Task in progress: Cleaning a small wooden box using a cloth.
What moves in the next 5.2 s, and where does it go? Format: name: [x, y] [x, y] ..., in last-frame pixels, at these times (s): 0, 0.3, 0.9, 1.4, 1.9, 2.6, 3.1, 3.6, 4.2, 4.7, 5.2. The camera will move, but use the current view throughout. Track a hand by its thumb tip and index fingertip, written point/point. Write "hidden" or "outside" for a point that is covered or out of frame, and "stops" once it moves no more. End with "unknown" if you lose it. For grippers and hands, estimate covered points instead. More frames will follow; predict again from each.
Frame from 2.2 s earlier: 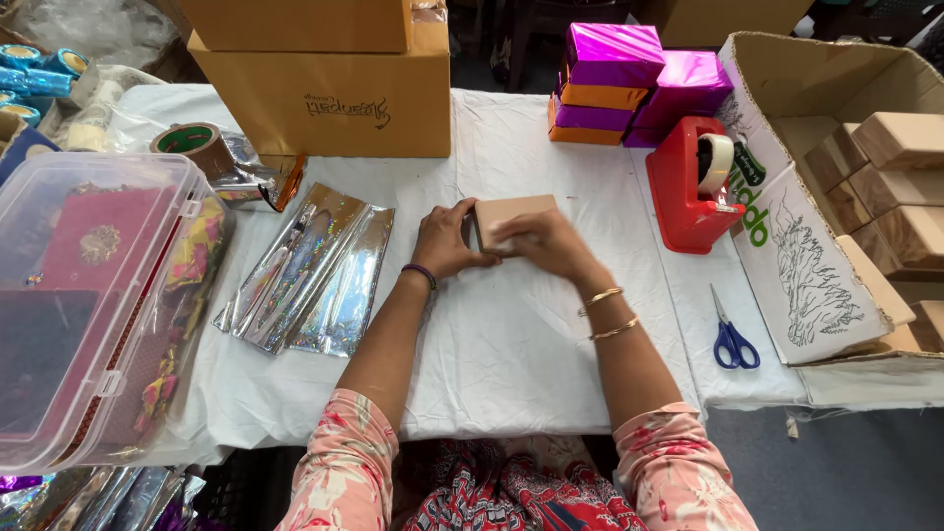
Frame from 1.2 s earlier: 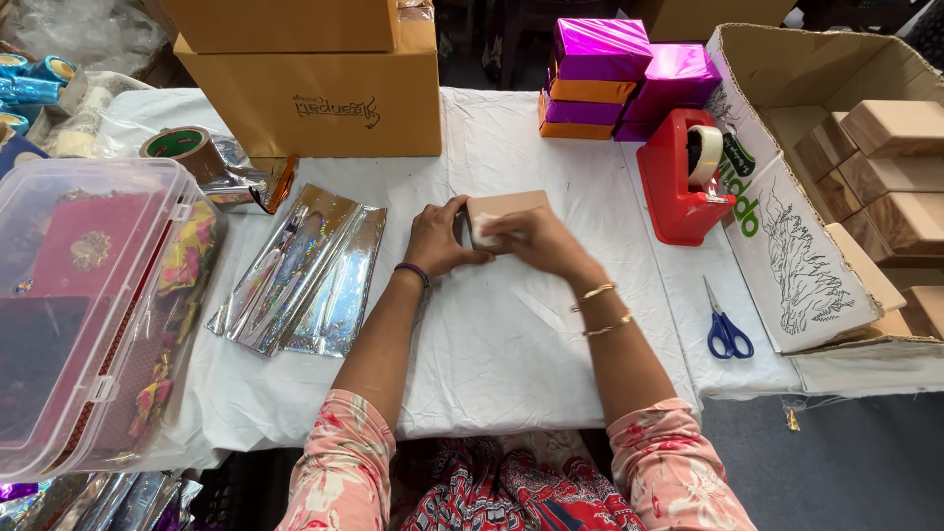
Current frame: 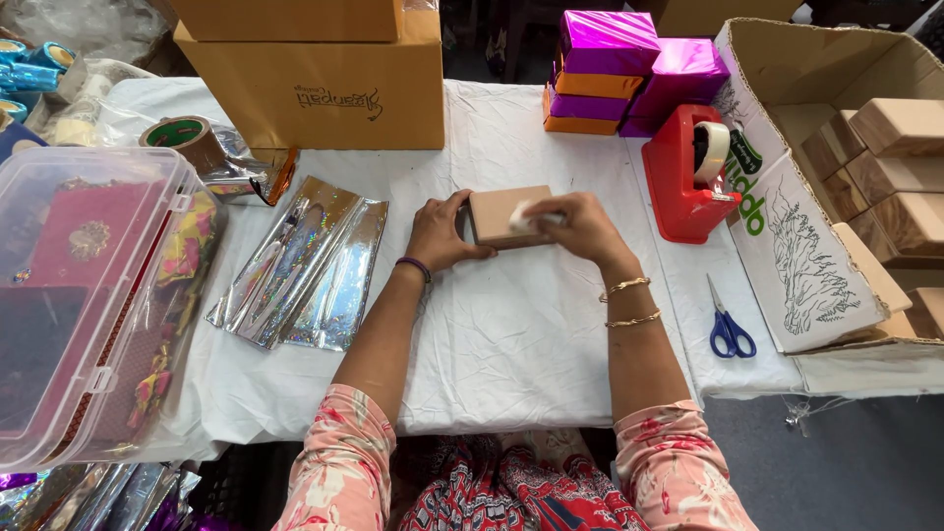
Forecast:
small white cloth: [525, 217] [474, 224] [471, 224] [486, 198] [498, 197] [489, 199] [488, 205] [503, 202] [557, 180] [543, 189] [499, 205]
left hand: [493, 259]/[472, 196] [494, 260]/[471, 195] [492, 258]/[470, 192] [492, 260]/[469, 191] [506, 244]/[484, 189] [503, 237]/[496, 201] [503, 237]/[493, 205] [504, 243]/[491, 219] stops
right hand: [537, 224]/[526, 214] [493, 234]/[479, 218] [489, 236]/[472, 217] [496, 214]/[485, 201] [508, 210]/[498, 196] [495, 212]/[491, 200] [481, 215]/[485, 201] [494, 205]/[500, 196] [543, 182]/[548, 179] [532, 186]/[540, 182] [489, 210]/[497, 201]

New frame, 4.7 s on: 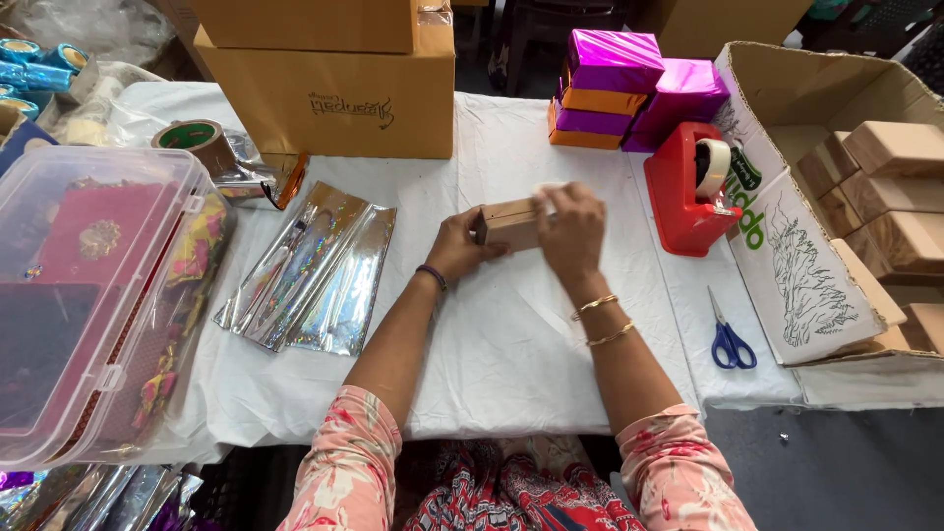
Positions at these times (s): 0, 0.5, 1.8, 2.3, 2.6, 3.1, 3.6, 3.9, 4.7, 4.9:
small white cloth: [546, 198] [503, 213] [524, 203] [500, 211] [565, 191] [562, 190] [559, 189] [511, 208] [500, 214] [548, 196]
right hand: [534, 194]/[543, 191] [493, 218]/[500, 209] [510, 205]/[518, 201] [497, 216]/[501, 207] [548, 192]/[557, 188] [549, 191]/[554, 186] [539, 192]/[547, 189] [498, 210]/[505, 201] [494, 219]/[497, 208] [534, 197]/[540, 192]

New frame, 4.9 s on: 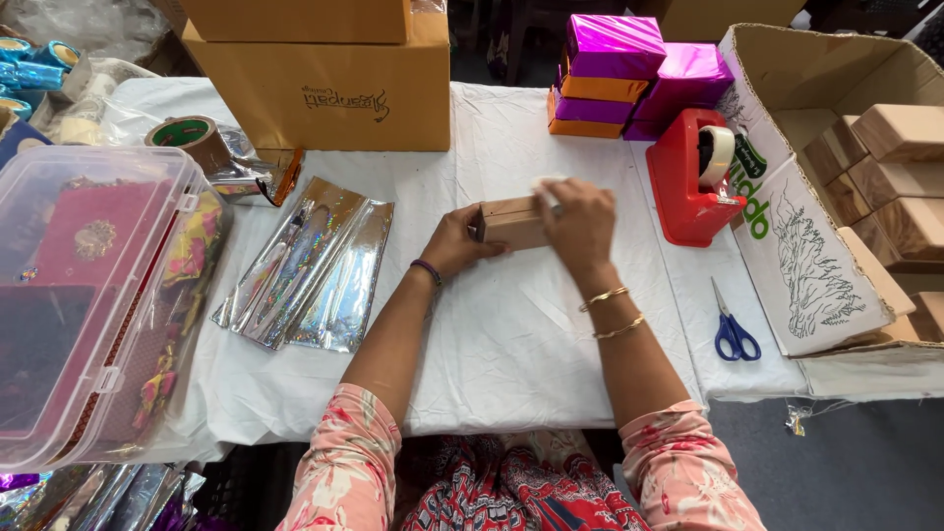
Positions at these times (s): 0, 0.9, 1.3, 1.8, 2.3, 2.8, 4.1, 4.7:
small white cloth: [549, 190] [518, 198] [494, 209] [504, 204] [504, 208] [522, 200] [562, 189] [567, 185]
right hand: [534, 191]/[541, 186] [507, 198]/[513, 191] [487, 215]/[492, 204] [493, 212]/[497, 203] [519, 213]/[511, 202] [514, 207]/[517, 196] [551, 189]/[557, 188] [557, 184]/[561, 183]

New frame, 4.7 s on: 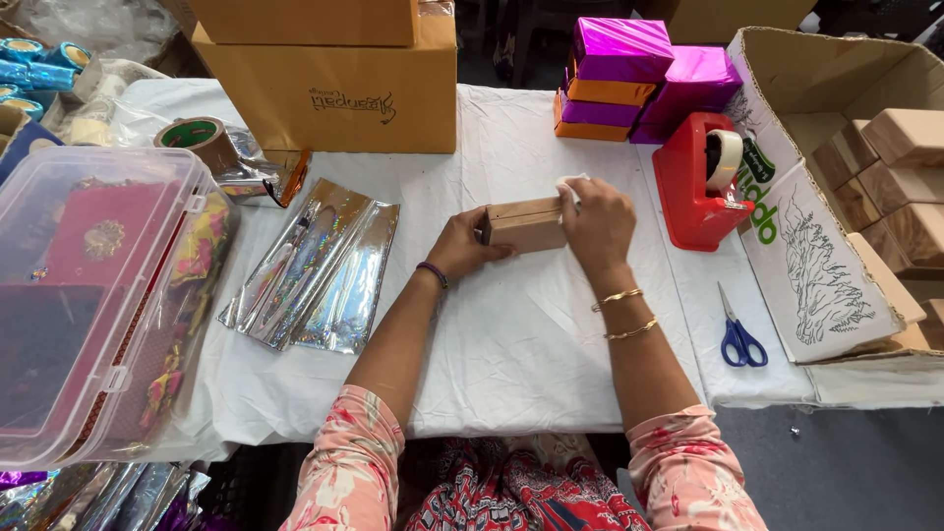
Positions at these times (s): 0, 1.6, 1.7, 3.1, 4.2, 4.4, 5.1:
small wooden box: [531, 224] [520, 210] [518, 210] [491, 207] [524, 207] stops
small white cloth: [571, 187] [553, 171] [524, 189] hidden [545, 177] [519, 186] [528, 185]
left hand: [513, 254]/[504, 222] [525, 231]/[510, 193] [526, 230]/[510, 192] [502, 224]/[480, 195] [533, 233]/[521, 200] [530, 236]/[515, 210] [527, 234]/[516, 205]
right hand: [561, 186]/[565, 185] [550, 184]/[545, 169] [523, 210]/[518, 190] outside/[545, 523] [521, 186]/[526, 179] [516, 191]/[521, 181] [516, 198]/[519, 188]

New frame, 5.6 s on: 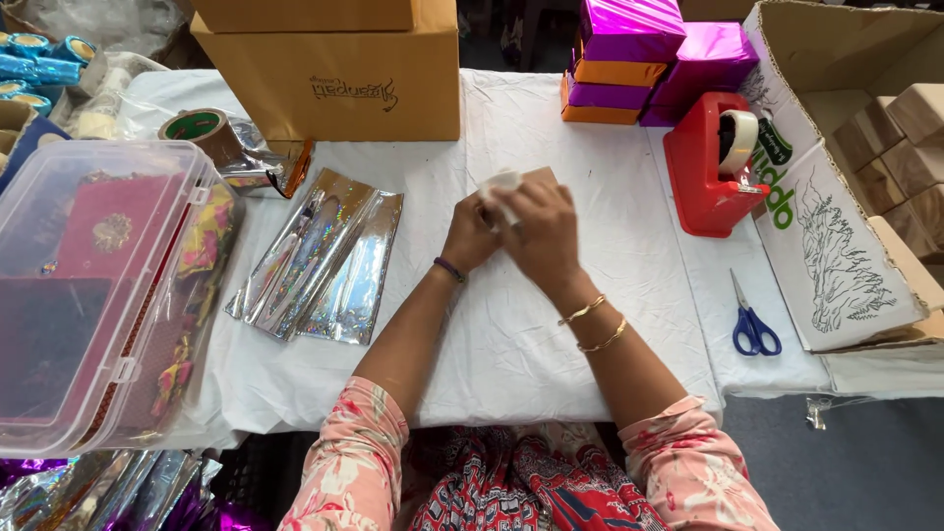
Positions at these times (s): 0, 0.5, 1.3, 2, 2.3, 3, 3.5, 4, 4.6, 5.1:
small wooden box: [519, 198] [518, 198] [487, 201] [495, 208] [459, 185] [481, 195] [499, 207] [471, 195] [478, 199] [479, 200]
small white cloth: [499, 190] [503, 186] [522, 179] [537, 175] [503, 211] [515, 203] [539, 179] [500, 207] [506, 197] [505, 198]
left hand: [518, 224]/[509, 202] [524, 227]/[510, 202] [460, 168]/[464, 152] [481, 168]/[487, 155] [428, 159]/[437, 149] [457, 165]/[458, 149] [480, 169]/[482, 150] [446, 165]/[455, 161] [457, 167]/[467, 161] [457, 168]/[466, 162]
right hand: [502, 201]/[502, 185] [505, 193]/[510, 184] [520, 193]/[513, 173] [537, 185]/[533, 167] [509, 221]/[499, 207] [521, 211]/[513, 197] [536, 190]/[533, 175] [506, 220]/[497, 205] stops

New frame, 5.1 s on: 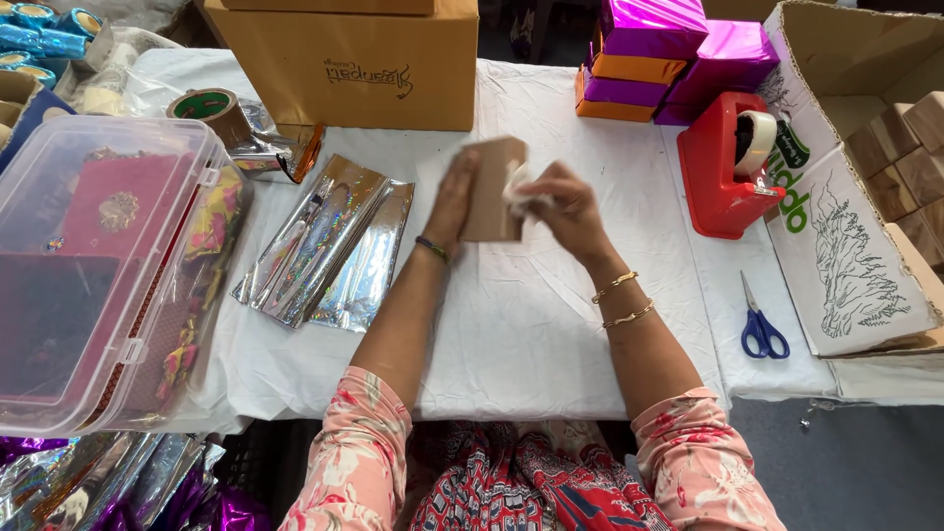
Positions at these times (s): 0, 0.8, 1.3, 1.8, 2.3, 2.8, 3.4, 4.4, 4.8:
small wooden box: [491, 189] [494, 189] [489, 186] [485, 182] [489, 185] [498, 193] [470, 176] [466, 172] [497, 186]
small white cloth: [519, 187] [528, 192] [520, 198] [519, 192] [520, 201] [532, 183] [504, 204] [511, 198] [532, 181]
left hand: [471, 155]/[479, 151] [473, 156]/[481, 150] [469, 153]/[473, 147] [463, 151]/[471, 142] [464, 152]/[477, 144] [473, 156]/[483, 146] [448, 147]/[462, 140] [439, 147]/[450, 138] [468, 155]/[477, 148]

